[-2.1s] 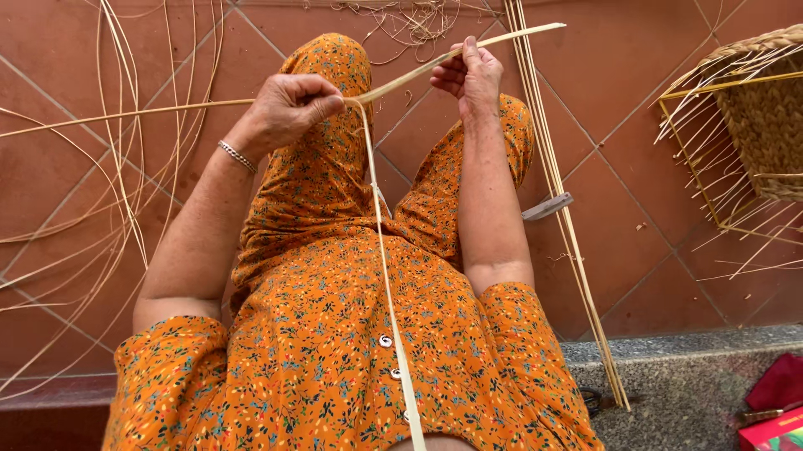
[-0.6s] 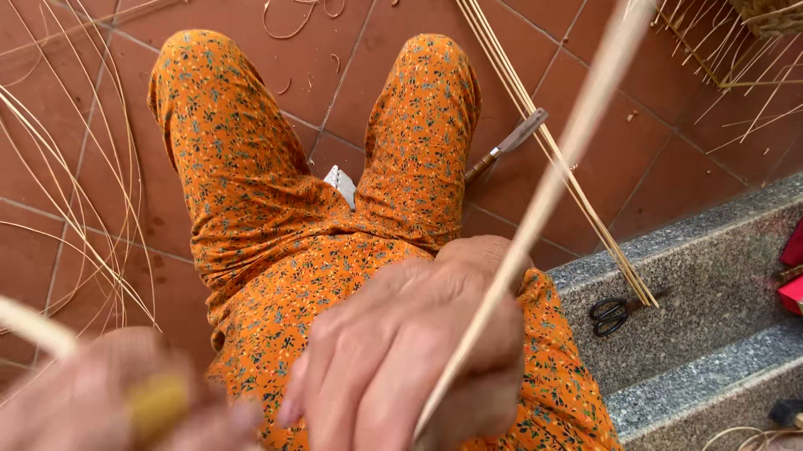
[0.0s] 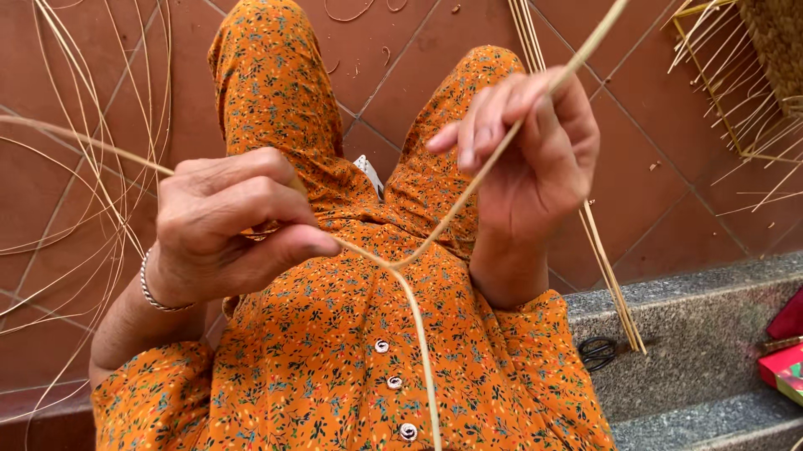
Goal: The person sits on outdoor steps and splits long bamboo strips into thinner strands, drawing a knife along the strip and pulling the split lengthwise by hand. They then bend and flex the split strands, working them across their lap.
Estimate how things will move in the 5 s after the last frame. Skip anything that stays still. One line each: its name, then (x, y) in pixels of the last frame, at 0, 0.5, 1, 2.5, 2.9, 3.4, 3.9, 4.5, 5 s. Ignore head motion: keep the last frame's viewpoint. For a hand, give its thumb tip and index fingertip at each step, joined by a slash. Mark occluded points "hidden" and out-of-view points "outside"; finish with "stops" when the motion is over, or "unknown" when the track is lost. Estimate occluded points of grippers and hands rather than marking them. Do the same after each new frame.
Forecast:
long split bamboo strip: (395, 264) (384, 188) (337, 159) (329, 101) (317, 74) (303, 62) (289, 34) (390, 226) (549, 271)
left hand: (341, 246)/(301, 220) (325, 180)/(307, 169) (325, 166)/(311, 157) (312, 107)/(302, 107) (301, 87)/(269, 93) (292, 69)/(279, 68) (279, 42)/(279, 38) (344, 221)/(342, 213) unknown
right hand: (555, 111)/(524, 122) (540, 31)/(512, 37) outside (423, 42)/(408, 47) outside/(412, 1) outside outside (430, 159)/(411, 176) outside

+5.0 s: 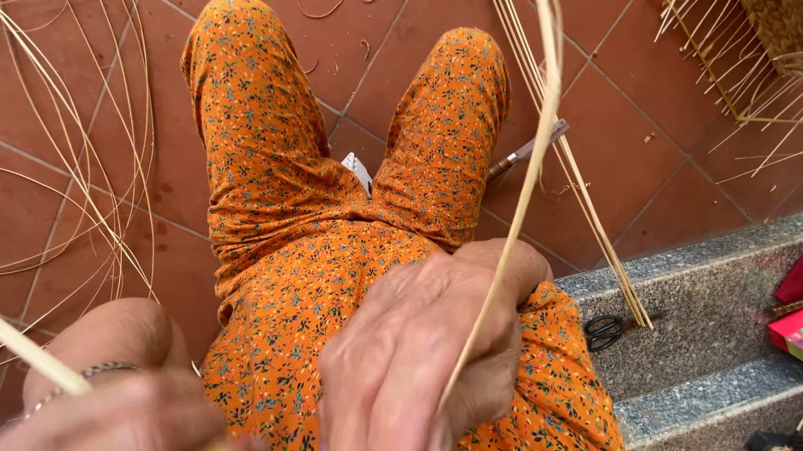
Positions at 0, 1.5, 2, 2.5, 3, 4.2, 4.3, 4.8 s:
long split bamboo strip: (508, 251) (296, 164) (283, 129) (303, 123) (296, 91) (247, 46) (255, 39) (332, 127)
right hand: outside outside (442, 111)/(364, 56) (350, 73)/(330, 92) (346, 17)/(333, 34) outside outside (379, 100)/(354, 113)

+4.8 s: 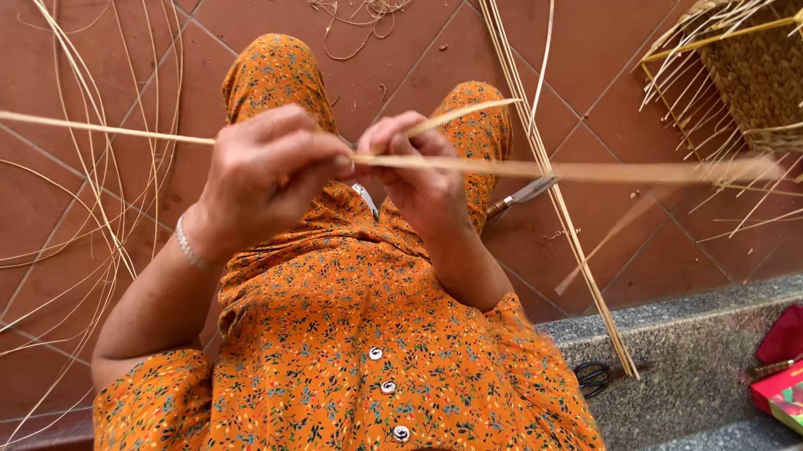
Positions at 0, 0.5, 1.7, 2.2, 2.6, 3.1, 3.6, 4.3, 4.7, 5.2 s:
long split bamboo strip: (364, 159) (536, 289) (351, 225) (329, 177) (333, 166) (335, 157) (322, 137) (318, 111) (365, 177) (522, 297)
left hand: (343, 161)/(342, 153) (239, 407)/(265, 371) (328, 234)/(328, 213) (317, 192)/(316, 179) (322, 172)/(318, 160) (328, 162)/(326, 155) (313, 147)/(313, 140) (303, 118)/(304, 114) (345, 176)/(343, 169) (245, 444)/(262, 382)
right hand: (405, 140)/(382, 149) (433, 421)/(409, 407) (439, 94)/(420, 113) (431, 60)/(418, 66) (435, 148)/(382, 134) (384, 117)/(370, 127) (390, 75)/(378, 87) (380, 90)/(357, 90) (402, 154)/(382, 173) outside/(384, 442)

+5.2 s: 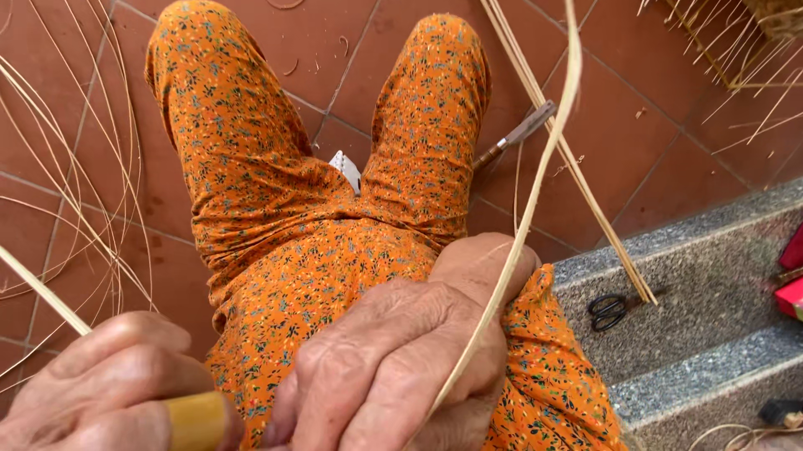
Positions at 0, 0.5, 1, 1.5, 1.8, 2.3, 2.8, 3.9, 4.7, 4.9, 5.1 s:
long split bamboo strip: (514, 257) (360, 342) (365, 235) (341, 191) (331, 158) (325, 146) (318, 140) (304, 84) (279, 39) (270, 37) (282, 32)
left hand: outside/(229, 401) (309, 300)/(303, 273) (314, 221)/(299, 201) (324, 211)/(318, 193) (308, 172)/(300, 161) (290, 145)/(280, 142) (301, 143)/(296, 138) (257, 89)/(258, 90) (226, 45)/(221, 82) (215, 37)/(215, 76) (233, 37)/(231, 71)
right hand: outside (425, 209)/(402, 239) (428, 73)/(412, 112) (388, 21)/(379, 49) (389, 14)/(382, 37) (418, 120)/(364, 98) (351, 100)/(339, 110) (345, 7)/(337, 15) outside outside outside

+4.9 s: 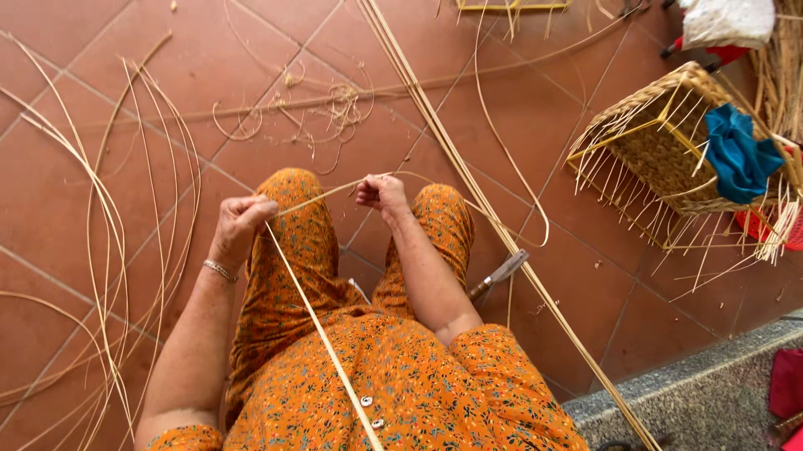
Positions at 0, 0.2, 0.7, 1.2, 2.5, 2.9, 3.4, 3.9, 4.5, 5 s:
long split bamboo strip: (314, 199) (322, 197) (316, 188) (353, 209) (515, 335) (421, 377) (404, 373) (382, 248) (340, 234) (319, 237)
left hand: (280, 197)/(274, 219) (291, 198)/(285, 217) (280, 190)/(289, 195) (338, 215)/(339, 205) (347, 447)/(349, 405) (373, 381)/(371, 343) (382, 316)/(361, 310) (357, 294)/(367, 279) (308, 321)/(297, 315) (291, 241)/(289, 255)
right hand: (358, 158)/(351, 165) (358, 158)/(353, 165) (367, 161)/(344, 159) (385, 206)/(362, 208) (445, 391)/(413, 400) (426, 275)/(412, 302) (407, 242)/(397, 261) (405, 206)/(395, 219) (391, 208)/(381, 215) (309, 278)/(321, 270)

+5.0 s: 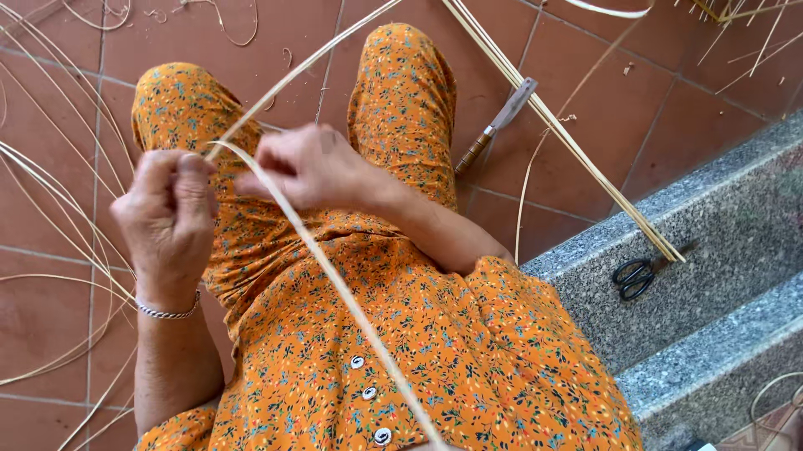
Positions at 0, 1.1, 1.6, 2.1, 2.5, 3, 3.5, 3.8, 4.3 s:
long split bamboo strip: (232, 135) (316, 136) (321, 159) (329, 191) (384, 206) (278, 71) (276, 166) (275, 205) (345, 162)
wooden-handled knife: (497, 124) (497, 124) (508, 121) (508, 118) (508, 118) (502, 109) (470, 101) (466, 99) (460, 140)
left hand: (190, 154)/(202, 172) (12, 277)/outside unknown
right hand: (244, 193)/(259, 176) (519, 76)/(514, 77) (462, 119)/(462, 121) (426, 56)/(423, 55) (427, 50)/(423, 54) (462, 97)/(461, 99) (461, 112)/(487, 102) (453, 121)/(481, 92) (451, 129)/(454, 129)

